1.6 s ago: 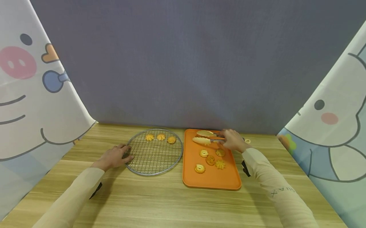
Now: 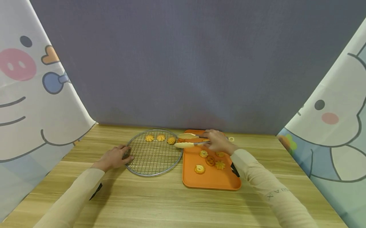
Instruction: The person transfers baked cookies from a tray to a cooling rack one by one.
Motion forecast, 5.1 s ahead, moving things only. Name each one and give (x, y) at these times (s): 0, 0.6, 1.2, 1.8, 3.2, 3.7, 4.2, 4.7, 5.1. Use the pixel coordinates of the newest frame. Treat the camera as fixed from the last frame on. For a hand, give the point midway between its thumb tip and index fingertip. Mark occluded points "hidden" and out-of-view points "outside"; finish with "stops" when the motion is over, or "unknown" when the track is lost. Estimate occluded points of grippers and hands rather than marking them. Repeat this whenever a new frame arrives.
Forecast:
metal tongs with cream tips: (197, 141) (182, 143) (167, 145) (162, 144) (162, 143) (169, 143) (180, 144) (191, 148) (198, 151)
brown chocolate chip cookie: (180, 141) (166, 144) (151, 146) (145, 144) (144, 144) stops
right hand: (201, 143) (185, 144) (170, 146) (163, 145) (164, 144) (172, 145) (184, 147) (195, 150) (204, 154)

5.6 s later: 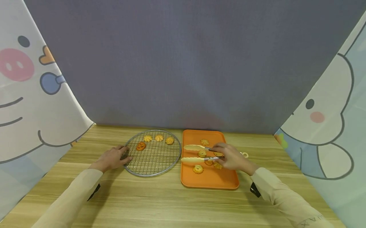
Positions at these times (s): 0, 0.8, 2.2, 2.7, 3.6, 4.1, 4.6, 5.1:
metal tongs with cream tips: (206, 154) (218, 162) (221, 167) (220, 166) (206, 158) (195, 153) (183, 150) (175, 147)
round yellow cookie with dark center dot: (198, 169) (198, 169) (198, 169) (197, 166) (183, 159) (174, 155) (164, 153) (156, 149)
right hand: (212, 158) (226, 166) (228, 171) (227, 169) (211, 161) (200, 156) (188, 152) (177, 148)

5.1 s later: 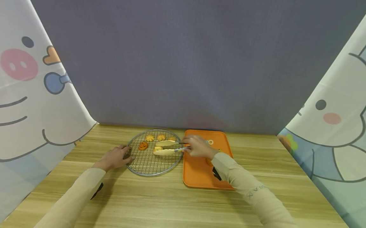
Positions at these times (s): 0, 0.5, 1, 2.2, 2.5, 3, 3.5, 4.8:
metal tongs with cream tips: (177, 147) (174, 144) (173, 143) (180, 141) (186, 143) (198, 144) (209, 147) (224, 153)
right hand: (180, 149) (176, 146) (174, 145) (183, 143) (191, 144) (203, 147) (214, 151) (230, 158)

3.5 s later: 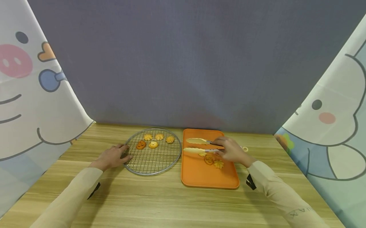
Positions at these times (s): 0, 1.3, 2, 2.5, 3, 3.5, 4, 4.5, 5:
metal tongs with cream tips: (208, 146) (222, 152) (223, 152) (222, 152) (221, 151) (221, 151) (221, 151) (215, 148) (203, 146)
round yellow cookie with dark center dot: (202, 155) (202, 155) (202, 155) (202, 150) (201, 150) (201, 150) (201, 149) (195, 146) (184, 145)
right hand: (213, 150) (229, 157) (228, 156) (228, 156) (227, 155) (227, 155) (227, 154) (221, 151) (208, 149)

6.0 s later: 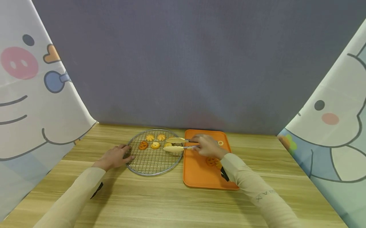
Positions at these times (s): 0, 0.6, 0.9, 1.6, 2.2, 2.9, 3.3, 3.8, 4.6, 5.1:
metal tongs with cream tips: (186, 144) (184, 145) (184, 145) (186, 143) (195, 142) (210, 144) (216, 144) (222, 143) (226, 144) (225, 144)
right hand: (190, 146) (188, 147) (188, 147) (190, 145) (200, 144) (215, 146) (221, 147) (227, 147) (231, 148) (231, 149)

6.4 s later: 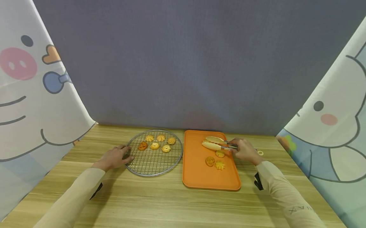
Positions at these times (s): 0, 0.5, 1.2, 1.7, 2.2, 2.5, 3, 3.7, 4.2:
metal tongs with cream tips: (225, 144) (225, 144) (219, 144) (210, 145) (199, 147) (190, 147) (173, 150) (162, 151) (161, 151)
golden star-shaped cookie: (206, 141) (206, 141) (200, 141) (191, 144) (180, 147) (171, 148) (155, 153) (143, 154) (142, 154)
right hand: (231, 149) (230, 148) (223, 148) (215, 149) (203, 149) (194, 149) (178, 152) (164, 153) (162, 153)

